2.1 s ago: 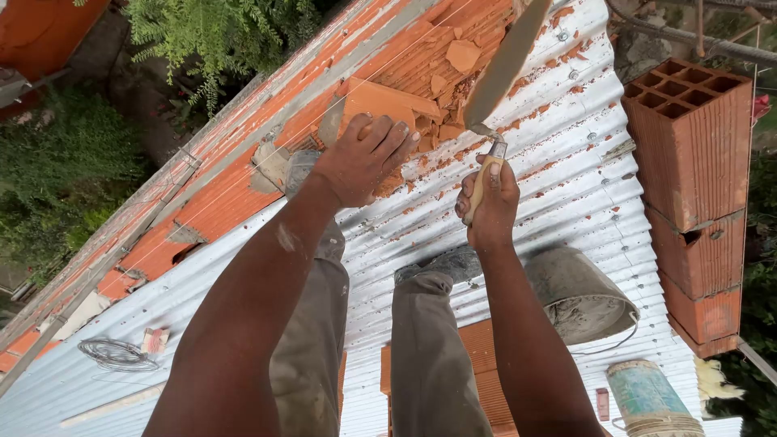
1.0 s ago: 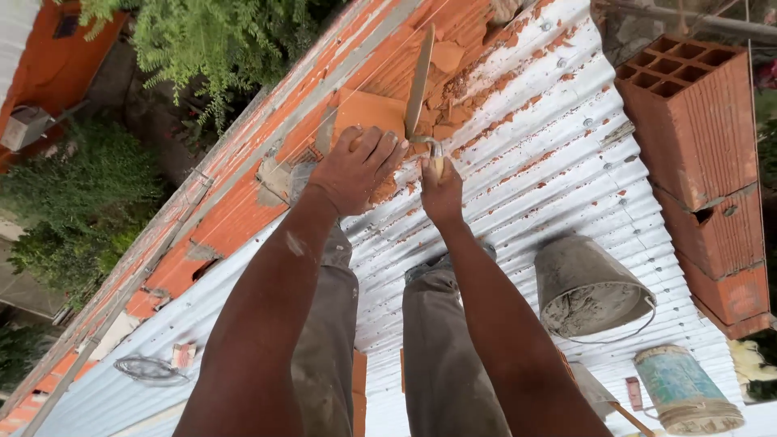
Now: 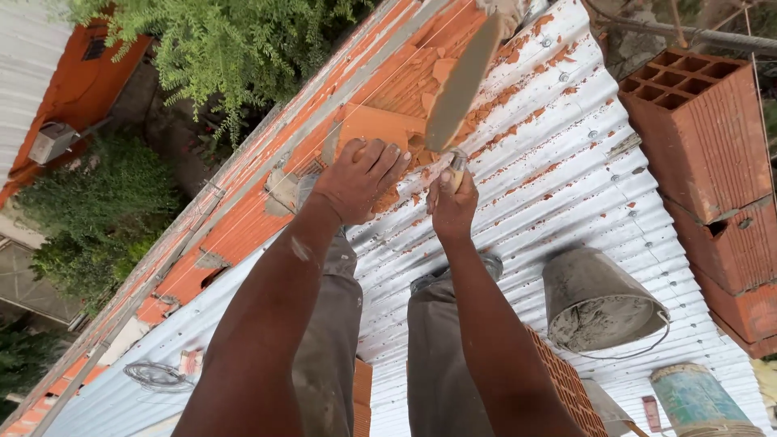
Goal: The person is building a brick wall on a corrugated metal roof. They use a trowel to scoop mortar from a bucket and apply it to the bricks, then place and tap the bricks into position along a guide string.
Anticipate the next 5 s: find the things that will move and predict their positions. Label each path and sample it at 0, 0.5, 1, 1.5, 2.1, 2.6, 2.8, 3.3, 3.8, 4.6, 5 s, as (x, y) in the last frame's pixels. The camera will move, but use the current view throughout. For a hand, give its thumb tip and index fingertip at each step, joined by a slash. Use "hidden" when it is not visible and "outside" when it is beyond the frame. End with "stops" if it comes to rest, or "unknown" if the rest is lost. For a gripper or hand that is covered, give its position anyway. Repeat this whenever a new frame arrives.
steel trowel with wooden handle: (454, 102) (440, 108) (443, 114) (429, 121) (520, 205) (476, 260) (480, 276) (532, 254) (512, 194) (447, 158) (459, 183)
chipped hollow orange brick piece: (379, 143) (371, 148) (377, 143) (377, 148) (370, 164) (414, 208) (412, 235) (414, 304) (388, 221) (349, 171) (329, 176)
left hand: (370, 201)/(403, 157) (370, 203)/(401, 161) (368, 204)/(401, 158) (367, 211)/(400, 164) (374, 208)/(381, 159) (448, 231)/(421, 184) (438, 239)/(407, 197) (408, 337)/(407, 276) (349, 180)/(342, 153) (392, 213)/(317, 148) (356, 210)/(314, 153)
right hand: (448, 171)/(441, 182) (439, 176)/(433, 188) (437, 176)/(435, 187) (433, 180)/(430, 192) (471, 256)/(475, 265) (447, 313)/(448, 324) (458, 332)/(459, 342) (493, 285)/(485, 294) (461, 233)/(453, 241) (409, 213)/(407, 222) (422, 251)/(431, 252)

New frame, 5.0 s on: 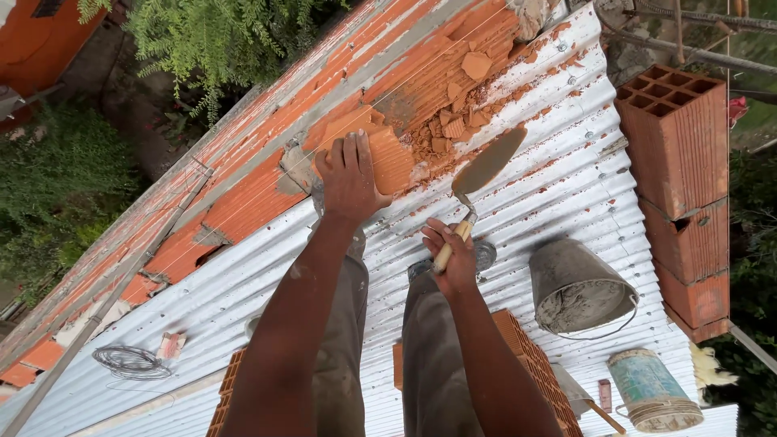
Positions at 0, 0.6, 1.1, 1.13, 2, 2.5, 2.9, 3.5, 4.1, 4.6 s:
steel trowel with wooden handle: (481, 170) (475, 159) (450, 140) (443, 135) (473, 183) (480, 165) (415, 132) (469, 121) (444, 84) (410, 64)
chipped hollow orange brick piece: (368, 154) (362, 157) (363, 156) (361, 147) (356, 156) (355, 156) (350, 158) (358, 154) (365, 158) (365, 160)
left hand: (386, 188)/(361, 131) (372, 196)/(342, 147) (374, 196)/(349, 145) (374, 196)/(349, 145) (370, 187)/(334, 145) (374, 185)/(334, 149) (369, 186)/(330, 146) (374, 188)/(340, 143) (377, 194)/(358, 145) (378, 198)/(358, 149)
right hand: (444, 229)/(450, 231) (434, 219)/(437, 227) (439, 193)/(443, 201) (435, 192)/(440, 200) (419, 223)/(405, 225) (425, 214)/(414, 215) (406, 200)/(394, 212) (428, 201)/(420, 203) (441, 161)/(441, 170) (442, 133)/(436, 154)

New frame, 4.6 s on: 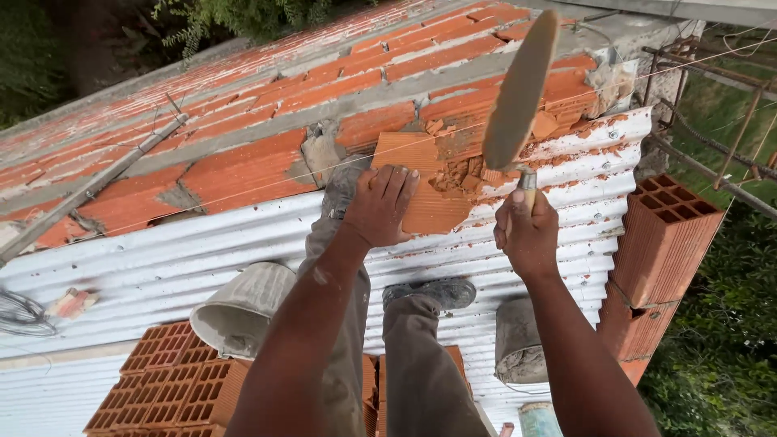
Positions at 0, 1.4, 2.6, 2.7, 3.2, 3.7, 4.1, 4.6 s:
steel trowel with wooden handle: (514, 112) (550, 252) (458, 195) (463, 174) (451, 176) (462, 157) (463, 184) (479, 173)
chipped hollow orange brick piece: (416, 185) (407, 177) (401, 180) (401, 171) (404, 181) stops
left hand: (410, 225)/(419, 173) (419, 210)/(389, 165) (415, 213)/(400, 164) (413, 208)/(397, 157) (415, 215)/(399, 166) (410, 207)/(397, 156) (414, 220)/(402, 166) (418, 243)/(403, 195)
right hand: (521, 190)/(506, 208) (481, 268)/(468, 266) (477, 244)/(486, 254) (485, 226)/(495, 237) (484, 223)/(502, 232) (487, 211)/(494, 225) (474, 231)/(480, 240) (495, 251)/(492, 252)

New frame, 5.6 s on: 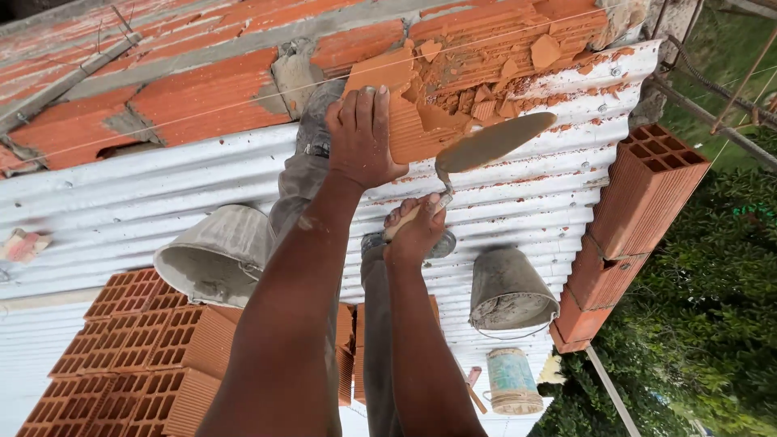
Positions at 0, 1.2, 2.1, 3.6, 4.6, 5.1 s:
steel trowel with wooden handle: (478, 149) (474, 117) (484, 140) (499, 91) (524, 209) (505, 135)
left hand: (402, 147)/(385, 87) (416, 148)/(396, 87) (420, 156)/(397, 93) (413, 147)/(396, 85) (416, 150)/(396, 88) (424, 148)/(400, 93)
right hand: (435, 201)/(419, 203) (497, 165)/(503, 182) (507, 183)/(520, 200) (509, 144)/(493, 155) (484, 186)/(483, 198) (517, 171)/(502, 185)

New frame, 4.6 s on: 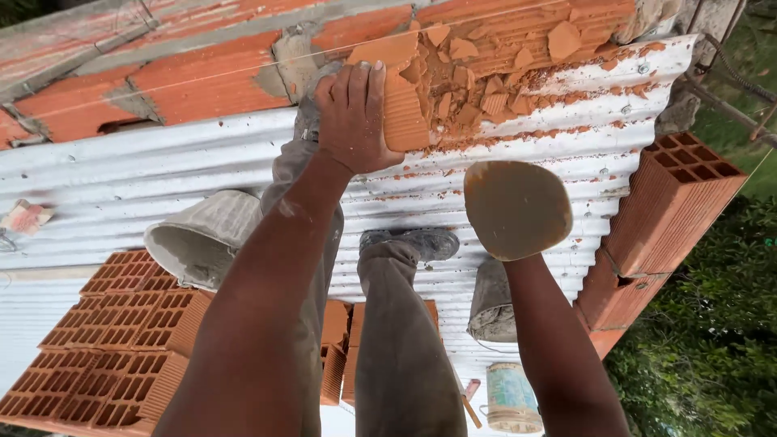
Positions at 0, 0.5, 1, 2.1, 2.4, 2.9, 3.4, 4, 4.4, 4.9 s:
steel trowel with wooden handle: (516, 214) (500, 130) (448, 116) (383, 282) (387, 282) (430, 282) (495, 316) (519, 281) (486, 255) (493, 252)
chipped hollow orange brick piece: (388, 95) (384, 99) (382, 96) (463, 112) (487, 143) (449, 187) (609, 243) (757, 197) outside outside
left hand: (403, 141)/(378, 69) (409, 138)/(380, 73) (399, 100)/(384, 25) (431, 162)/(482, 58) (490, 184)/(512, 70) (432, 232)/(478, 145) (544, 281)/(647, 224) (714, 200)/(759, 221) (740, 170)/(773, 195) outside
right hand: (474, 185)/(473, 198) (509, 170)/(495, 186) (496, 144)/(490, 163) (364, 334)/(363, 350) (370, 313)/(361, 320) (401, 324)/(391, 330) (466, 352)/(457, 361) (494, 320)/(488, 331) (463, 298)/(457, 304) (472, 293)/(467, 306)

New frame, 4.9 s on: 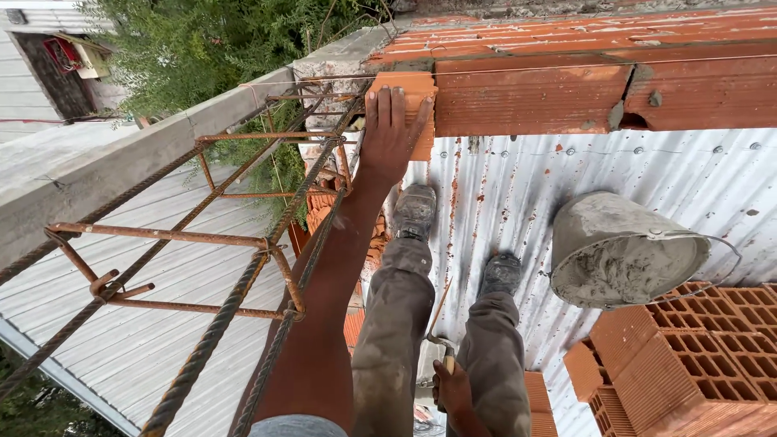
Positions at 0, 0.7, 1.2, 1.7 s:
steel trowel with wooden handle: (435, 320) (434, 319) (506, 300) (403, 167)
chipped hollow orange brick piece: (403, 115) (409, 120) (433, 247) (483, 282)
left hand: (409, 127)/(426, 101) (418, 146)/(435, 110) (440, 286)/(422, 237) (482, 312)/(465, 281)
right hand: (436, 361)/(440, 371) (437, 361)/(441, 374) (503, 365)/(502, 347) (413, 206)/(413, 206)

